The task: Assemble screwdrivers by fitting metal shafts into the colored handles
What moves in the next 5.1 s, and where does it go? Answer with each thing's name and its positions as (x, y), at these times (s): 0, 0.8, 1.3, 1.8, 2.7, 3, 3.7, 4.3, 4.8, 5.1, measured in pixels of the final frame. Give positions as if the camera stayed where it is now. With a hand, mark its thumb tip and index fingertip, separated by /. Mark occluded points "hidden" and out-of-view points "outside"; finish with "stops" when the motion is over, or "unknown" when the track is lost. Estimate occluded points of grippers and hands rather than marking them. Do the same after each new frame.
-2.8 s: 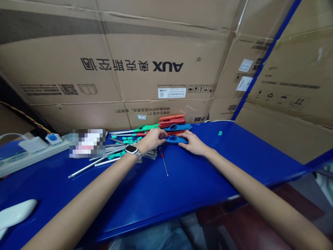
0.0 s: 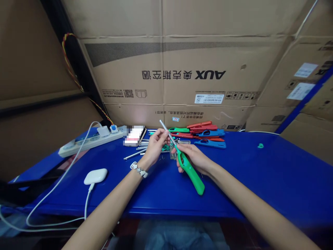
green handle with metal shaft: (190, 172) (192, 172) (189, 173) (185, 177) (192, 177) (190, 178) (190, 170) (185, 161) (177, 147) (177, 147)
small teal collar: (178, 151) (176, 148) (176, 147) (175, 150) (166, 131) (153, 124) hidden hidden hidden hidden
left hand: (170, 131)/(168, 136) (170, 131)/(167, 137) (169, 131)/(168, 135) (171, 132)/(170, 136) (166, 127)/(168, 131) (152, 120)/(155, 123) (167, 151)/(167, 150) (182, 146)/(181, 143) (172, 137)/(172, 134) (175, 142)/(171, 136)
right hand: (175, 144)/(172, 152) (176, 144)/(171, 152) (174, 147)/(173, 154) (174, 149)/(173, 155) (175, 143)/(172, 154) (172, 149)/(171, 156) (181, 148)/(176, 145) (175, 149)/(173, 134) (175, 151)/(175, 140) (175, 151)/(175, 140)

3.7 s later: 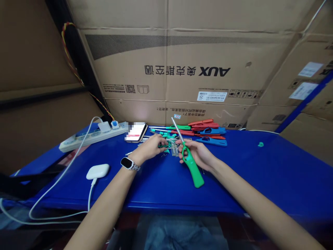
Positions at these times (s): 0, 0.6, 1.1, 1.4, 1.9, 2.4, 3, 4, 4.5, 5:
green handle with metal shaft: (192, 167) (188, 158) (180, 144) (179, 144) (179, 147) (174, 138) (173, 135) (174, 139) (179, 157) (182, 161)
left hand: (168, 148)/(168, 147) (185, 143)/(183, 140) (175, 134)/(174, 131) (177, 139)/(173, 133) (172, 133)/(169, 134) (174, 137)/(170, 135) (169, 133)/(165, 134) (172, 133)/(170, 133) (171, 150)/(158, 160) (184, 166)/(180, 159)
right hand: (184, 145)/(178, 142) (178, 146)/(176, 131) (178, 148)/(177, 137) (177, 148)/(177, 137) (175, 150)/(175, 139) (176, 145)/(174, 134) (178, 134)/(171, 133) (180, 150)/(177, 142) (186, 163)/(179, 155) (190, 158)/(185, 153)

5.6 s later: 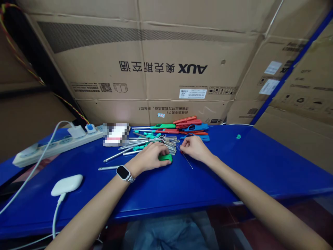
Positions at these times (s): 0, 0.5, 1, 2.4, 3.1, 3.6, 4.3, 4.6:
green handle with metal shaft: (164, 158) (164, 158) (163, 157) (153, 166) stops
small screwdriver with clear and red grip: (185, 157) (185, 155) (170, 141) (167, 143) (166, 142) (167, 141) stops
left hand: (171, 162)/(169, 157) (170, 161)/(168, 156) (171, 161)/(168, 156) (174, 133)/(171, 134) (173, 132)/(173, 133) (172, 132)/(168, 133) (176, 132)/(173, 133) (172, 132)/(173, 134)
right hand: (180, 148)/(183, 150) (178, 149)/(183, 150) (166, 142)/(172, 141) (163, 142)/(168, 143) (163, 139)/(172, 141) (163, 141)/(167, 137) (164, 140)/(170, 140) (165, 141)/(165, 140)

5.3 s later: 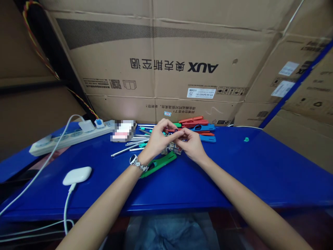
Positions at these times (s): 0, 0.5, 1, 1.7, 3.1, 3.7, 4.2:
small screwdriver with clear and red grip: (174, 136) (175, 135) (176, 136) (175, 136) (175, 136) (186, 135) (188, 160)
left hand: (181, 132)/(177, 130) (181, 131)/(178, 130) (181, 132)/(180, 130) (178, 130)/(180, 131) (177, 132)/(180, 130) (173, 138)/(173, 140) (173, 154)/(173, 155)
right hand: (170, 139)/(175, 138) (171, 138)/(176, 138) (171, 139)/(174, 141) (171, 139)/(170, 137) (171, 140)/(173, 141) (180, 132)/(182, 136) (181, 150)/(189, 154)

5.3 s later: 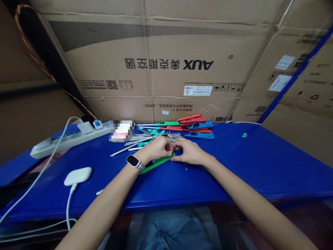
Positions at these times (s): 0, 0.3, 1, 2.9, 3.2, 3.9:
green handle with metal shaft: (159, 162) (160, 161) (159, 161) (163, 131) stops
left hand: (170, 154)/(171, 154) (170, 151)/(172, 150) (153, 147)/(154, 150) (156, 127)/(158, 131) (150, 121)/(151, 127) (158, 135)/(158, 133)
right hand: (172, 160)/(174, 152) (173, 162)/(175, 153) (164, 167)/(163, 153) (168, 130)/(169, 131) (165, 133)/(167, 133) (169, 133)/(170, 135)

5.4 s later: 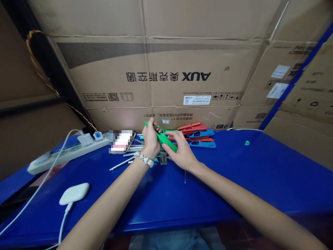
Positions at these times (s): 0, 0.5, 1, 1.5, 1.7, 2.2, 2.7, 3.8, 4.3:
green handle with metal shaft: (165, 140) (179, 133) (200, 137) (204, 140) stops
red handle with metal shaft: hidden hidden hidden (178, 137) (178, 137) (167, 137) (167, 130) (179, 186) (180, 183)
left hand: (154, 116)/(154, 125) (172, 121)/(171, 124) (187, 139)/(190, 139) (173, 140)/(173, 140) (161, 147)/(161, 146) (159, 149)/(160, 146) (155, 140)/(156, 138) (163, 139)/(164, 144) (170, 148)/(167, 151)
right hand: (164, 146)/(164, 136) (182, 139)/(179, 131) (204, 141)/(200, 134) (196, 138)/(193, 134) (177, 137)/(175, 135) (166, 137)/(167, 137) (163, 126)/(164, 127) (163, 149)/(164, 158) (166, 142)/(165, 155)

